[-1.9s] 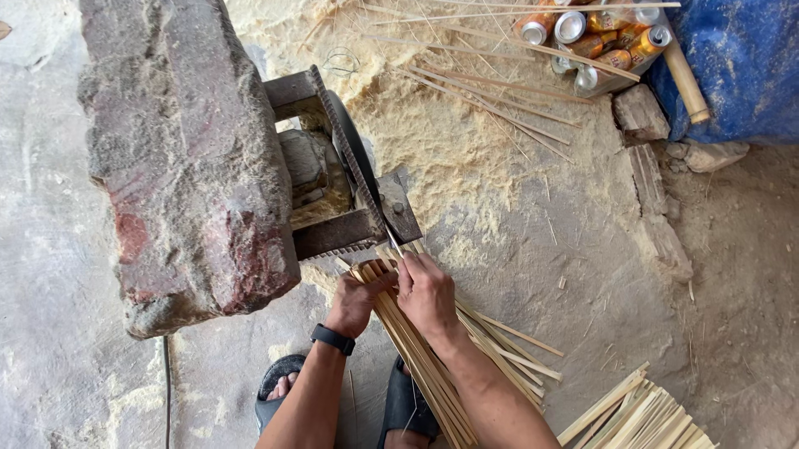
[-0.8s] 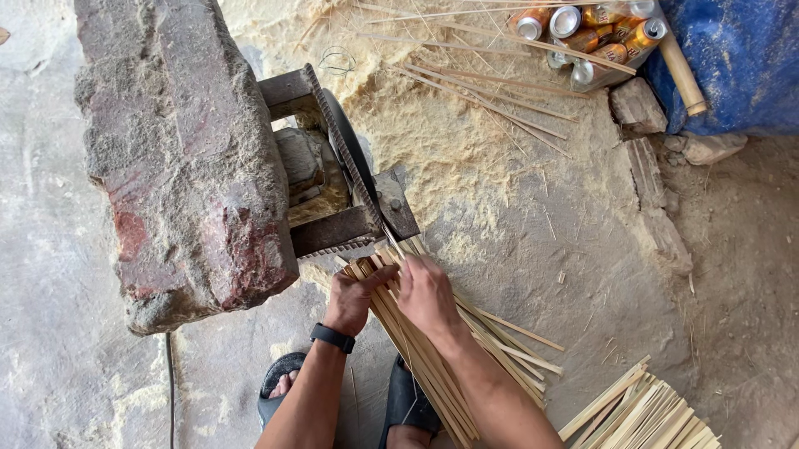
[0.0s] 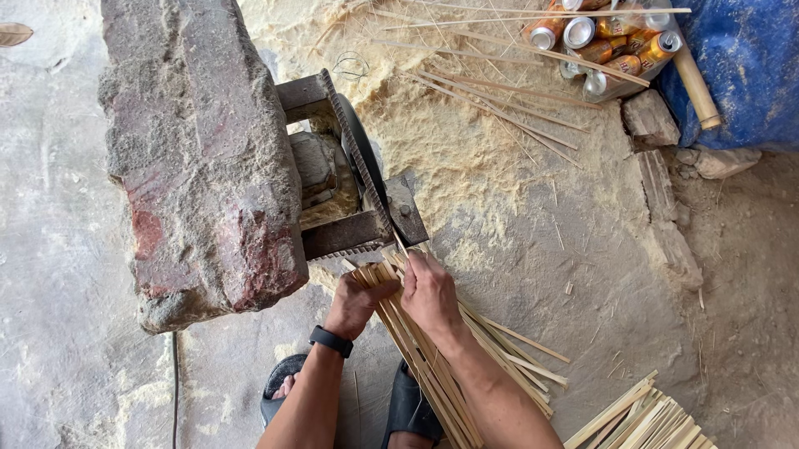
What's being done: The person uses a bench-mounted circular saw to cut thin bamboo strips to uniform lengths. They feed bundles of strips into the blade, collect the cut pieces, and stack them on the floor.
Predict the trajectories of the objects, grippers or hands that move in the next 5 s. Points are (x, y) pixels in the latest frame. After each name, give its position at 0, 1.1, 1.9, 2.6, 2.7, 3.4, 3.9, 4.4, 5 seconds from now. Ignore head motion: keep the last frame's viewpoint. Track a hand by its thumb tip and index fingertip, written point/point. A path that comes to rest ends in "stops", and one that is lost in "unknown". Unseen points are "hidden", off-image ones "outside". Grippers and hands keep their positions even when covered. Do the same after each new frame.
left hand: (395, 287)/(393, 282) (391, 281)/(392, 275) (396, 283)/(395, 279) (398, 292)/(397, 278) (398, 290)/(397, 284) (397, 293)/(397, 276) (396, 278)/(393, 276) (393, 277)/(398, 276) (394, 271)/(392, 271)
right hand: (410, 264)/(406, 262) (434, 290)/(431, 287) (406, 257)/(404, 258) (413, 267)/(409, 261) (409, 265)/(407, 257) (416, 271)/(412, 266) (421, 306)/(421, 296) (423, 288)/(423, 282) (425, 297)/(433, 286)

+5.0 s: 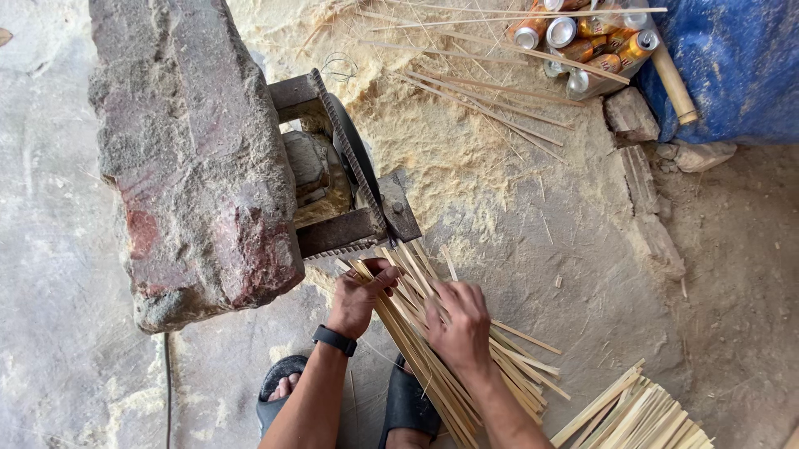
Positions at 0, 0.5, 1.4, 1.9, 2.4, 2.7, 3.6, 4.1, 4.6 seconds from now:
left hand: (395, 269)/(392, 269) (394, 283)/(393, 279) (391, 276)/(393, 270) (395, 285)/(396, 269) (388, 287)/(390, 274) (388, 284)/(390, 278) (388, 274)/(397, 266) (404, 277)/(400, 272) (395, 292)/(397, 282)
right hand: (425, 296)/(433, 284) (407, 264)/(405, 258) (403, 268)/(402, 262) (417, 293)/(414, 279) (427, 294)/(422, 294) (403, 258)/(398, 262) (406, 268)/(404, 260) (424, 299)/(424, 286) (405, 266)/(403, 262)

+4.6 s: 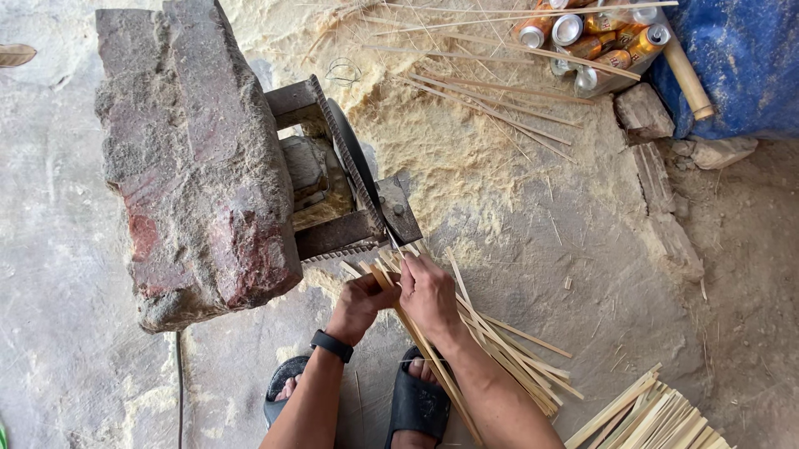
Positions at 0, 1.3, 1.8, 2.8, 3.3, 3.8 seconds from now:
single thin bamboo strip: hidden hidden (423, 339) (429, 324) (421, 311) hidden
left hand: (398, 293)/(400, 283) (398, 283)/(400, 278) (396, 277)/(400, 266) (401, 274)/(403, 273) (379, 274)/(385, 276) (400, 281)/(402, 282)
right hand: (407, 267)/(406, 264) (423, 308)/(421, 293) (432, 290)/(430, 274) (420, 313)/(426, 293) (402, 270)/(401, 274) (481, 369)/(506, 315)

